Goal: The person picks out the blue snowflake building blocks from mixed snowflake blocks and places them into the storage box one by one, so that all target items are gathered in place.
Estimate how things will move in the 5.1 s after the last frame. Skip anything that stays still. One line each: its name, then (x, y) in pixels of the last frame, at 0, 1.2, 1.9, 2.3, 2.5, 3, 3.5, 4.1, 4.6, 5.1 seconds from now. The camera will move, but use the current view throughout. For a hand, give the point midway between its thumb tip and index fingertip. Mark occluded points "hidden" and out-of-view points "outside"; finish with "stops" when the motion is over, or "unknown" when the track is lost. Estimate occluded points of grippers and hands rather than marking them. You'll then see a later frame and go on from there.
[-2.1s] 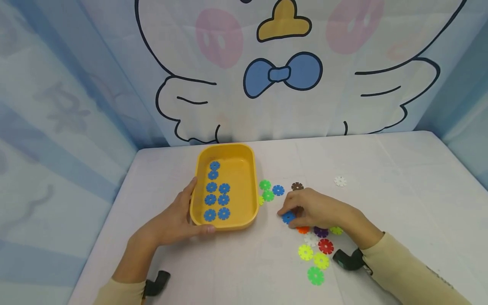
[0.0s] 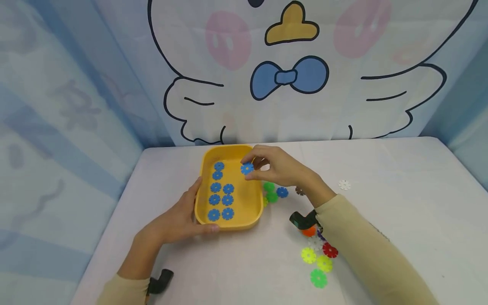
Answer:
blue snowflake block: (247, 169) (231, 167) (232, 174) stops
right hand: (246, 171) (229, 169) (230, 176) (230, 178) (230, 175) (231, 181) (236, 163) (263, 171) (281, 178) (289, 181)

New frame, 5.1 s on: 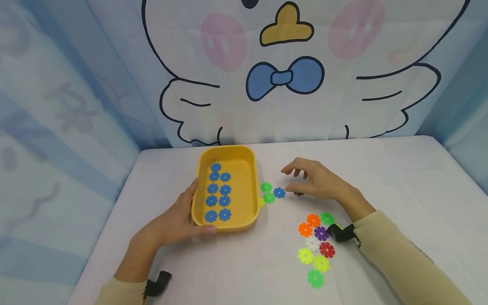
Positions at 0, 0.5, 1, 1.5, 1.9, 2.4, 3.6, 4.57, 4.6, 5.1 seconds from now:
blue snowflake block: (279, 192) (279, 192) (279, 193) (282, 194) (287, 194) (287, 184) (272, 168) (241, 163) (240, 163) (233, 159)
right hand: (285, 181) (285, 189) (280, 194) (281, 195) (284, 192) (284, 182) (270, 172) (238, 165) (238, 165) (231, 162)

